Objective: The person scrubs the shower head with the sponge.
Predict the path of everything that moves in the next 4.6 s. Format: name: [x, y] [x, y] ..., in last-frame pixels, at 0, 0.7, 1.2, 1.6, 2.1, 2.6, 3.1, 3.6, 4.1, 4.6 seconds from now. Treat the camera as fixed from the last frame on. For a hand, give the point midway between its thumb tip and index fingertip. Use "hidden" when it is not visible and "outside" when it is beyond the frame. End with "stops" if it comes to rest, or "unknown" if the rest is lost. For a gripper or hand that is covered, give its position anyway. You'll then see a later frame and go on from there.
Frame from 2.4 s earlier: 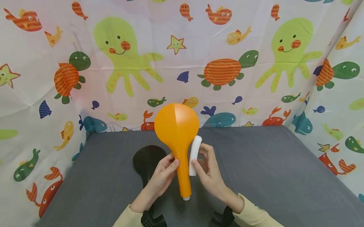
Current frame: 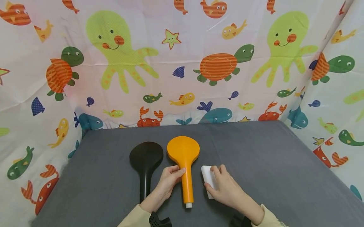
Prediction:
orange shower head: [185, 163] [186, 166] [182, 170] stops
black shower head: [146, 168] [146, 168] [146, 168] [146, 168] [143, 170] [143, 169] [158, 154] [165, 157] [164, 163] [165, 160]
white sponge: [209, 180] [209, 183] [209, 184] [209, 184] [209, 184] [208, 182] [176, 150] [176, 125] [158, 146] [163, 140]
left hand: [188, 167] [188, 171] [181, 169] [148, 163] [145, 176] [147, 172] [163, 162] [170, 165] [172, 167] [173, 167]
right hand: [208, 176] [207, 182] [209, 180] [208, 177] [205, 180] [207, 177] [178, 157] [176, 133] [165, 151] [168, 148]

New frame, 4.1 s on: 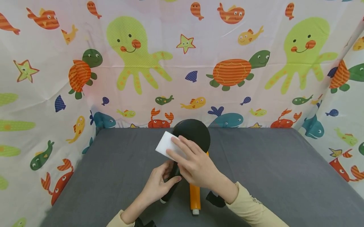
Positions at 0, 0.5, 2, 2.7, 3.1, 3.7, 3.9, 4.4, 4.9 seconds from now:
black shower head: [177, 164] [179, 161] [186, 145] [182, 156] [180, 165] [187, 158] [189, 145] [183, 159] [182, 161]
white sponge: [170, 147] [175, 142] [177, 158] [192, 143] [186, 156] [192, 139] [180, 160] [198, 143] [206, 134]
right hand: [177, 153] [179, 150] [188, 161] [195, 153] [191, 162] [196, 150] [188, 167] [199, 154] [203, 146]

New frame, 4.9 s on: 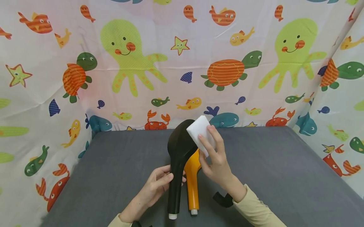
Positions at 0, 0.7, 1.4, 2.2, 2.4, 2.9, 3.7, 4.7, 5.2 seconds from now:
black shower head: [179, 161] [177, 160] [176, 155] [173, 154] [178, 159] [177, 157] [176, 159] [178, 161] [178, 163]
white sponge: [201, 133] [200, 134] [204, 132] [207, 136] [208, 127] [212, 130] [205, 128] [194, 136] [185, 144]
left hand: [180, 170] [179, 170] [177, 166] [172, 160] [174, 164] [171, 163] [172, 163] [172, 165] [174, 166]
right hand: [199, 146] [200, 146] [206, 137] [210, 138] [213, 131] [217, 132] [208, 133] [193, 146] [187, 154]

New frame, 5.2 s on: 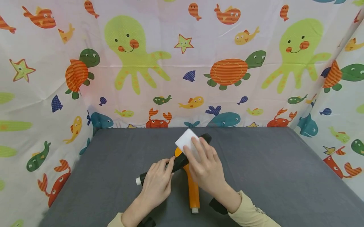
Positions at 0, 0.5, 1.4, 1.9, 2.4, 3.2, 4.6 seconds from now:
black shower head: [180, 161] [179, 164] [174, 157] [177, 159] [181, 166] [185, 168] [181, 163]
white sponge: [188, 143] [186, 148] [202, 143] [203, 131] [187, 143] [206, 129] [208, 137]
left hand: [176, 164] [176, 165] [175, 162] [180, 166] [184, 169] [186, 169] [182, 166]
right hand: [190, 153] [187, 158] [201, 151] [200, 142] [189, 150] [202, 136] [205, 144]

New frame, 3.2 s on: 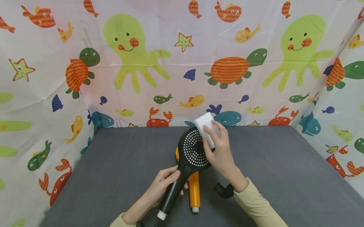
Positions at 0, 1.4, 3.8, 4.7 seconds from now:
black shower head: [185, 168] [181, 163] [170, 151] [168, 151]
white sponge: [206, 128] [208, 137] [167, 177] [171, 177]
left hand: [186, 168] [182, 165] [170, 159] [171, 157]
right hand: [203, 136] [206, 143] [174, 187] [178, 185]

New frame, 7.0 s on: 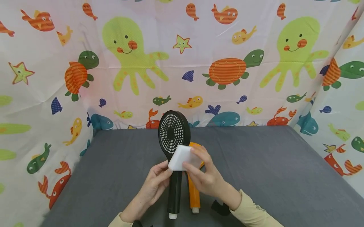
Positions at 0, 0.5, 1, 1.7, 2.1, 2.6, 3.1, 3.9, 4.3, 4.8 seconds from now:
black shower head: [172, 153] [169, 152] [170, 148] [176, 143] [167, 152] [169, 145] [170, 142] [163, 143] [161, 150] [167, 152]
white sponge: [184, 159] [169, 196] [171, 166] [175, 161] [169, 185] [175, 163] [174, 159] [174, 155] [164, 201] [168, 171]
left hand: [177, 164] [172, 158] [171, 160] [176, 165] [171, 159] [173, 164] [173, 165] [170, 163] [166, 154] [169, 160]
right hand: [187, 168] [177, 200] [175, 178] [180, 170] [176, 191] [178, 175] [179, 169] [176, 169] [171, 204] [175, 180]

